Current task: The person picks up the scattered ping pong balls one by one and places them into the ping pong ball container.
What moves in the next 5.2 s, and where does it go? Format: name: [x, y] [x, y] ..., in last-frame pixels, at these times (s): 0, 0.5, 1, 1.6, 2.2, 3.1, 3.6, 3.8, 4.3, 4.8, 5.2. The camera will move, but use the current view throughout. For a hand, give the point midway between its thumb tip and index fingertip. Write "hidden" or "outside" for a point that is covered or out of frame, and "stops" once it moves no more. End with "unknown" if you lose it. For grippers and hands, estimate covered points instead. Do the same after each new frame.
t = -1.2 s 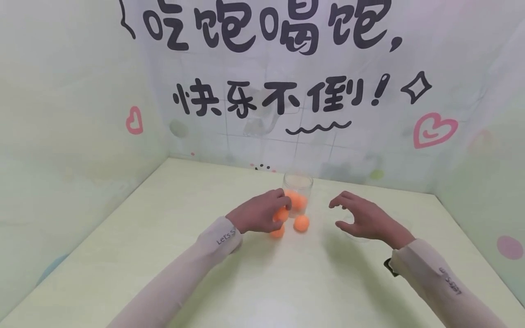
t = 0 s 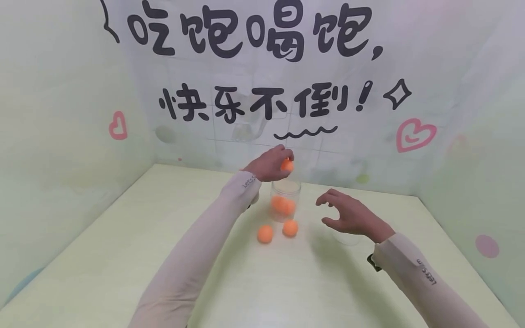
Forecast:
orange ping pong ball: [287, 166] [293, 174] [288, 192] stops
orange ping pong ball: [290, 229] [290, 229] [290, 229] [290, 229] [290, 229] [290, 229] [290, 229] [291, 228] [295, 234] [301, 236] [310, 233]
left hand: [282, 167] [288, 175] [287, 180] [280, 179] [271, 185] [268, 191] stops
right hand: [313, 213] [314, 215] [316, 217] [310, 210] [301, 208] [297, 222] [285, 225] [283, 228] [284, 236] [289, 237] [298, 237]

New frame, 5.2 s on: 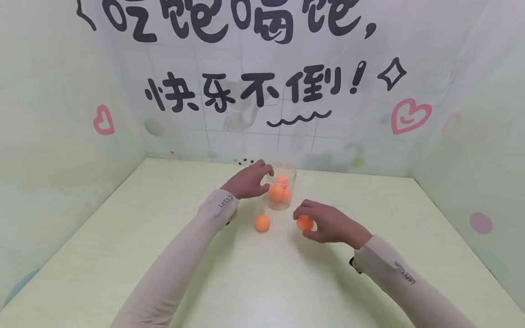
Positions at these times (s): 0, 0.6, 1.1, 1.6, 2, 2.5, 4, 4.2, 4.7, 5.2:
orange ping pong ball: [305, 222] [310, 218] [309, 211] [308, 190] [302, 174] [292, 166] [286, 184] stops
left hand: [263, 181] [263, 182] [263, 182] [263, 183] [263, 184] [262, 184] [259, 193] [260, 202] [259, 221] [260, 224]
right hand: [293, 227] [297, 223] [297, 215] [295, 193] [288, 176] [279, 168] [283, 181] [285, 184] stops

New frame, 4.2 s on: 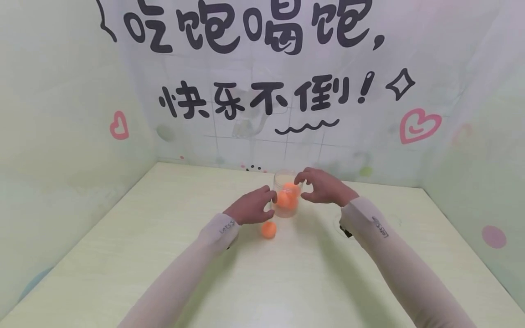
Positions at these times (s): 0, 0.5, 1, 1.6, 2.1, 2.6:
orange ping pong ball: [268, 230] [270, 229] [271, 230] [268, 214] [270, 193] [273, 184]
left hand: [267, 208] [266, 226] [267, 230] [263, 215] [266, 196] [270, 187]

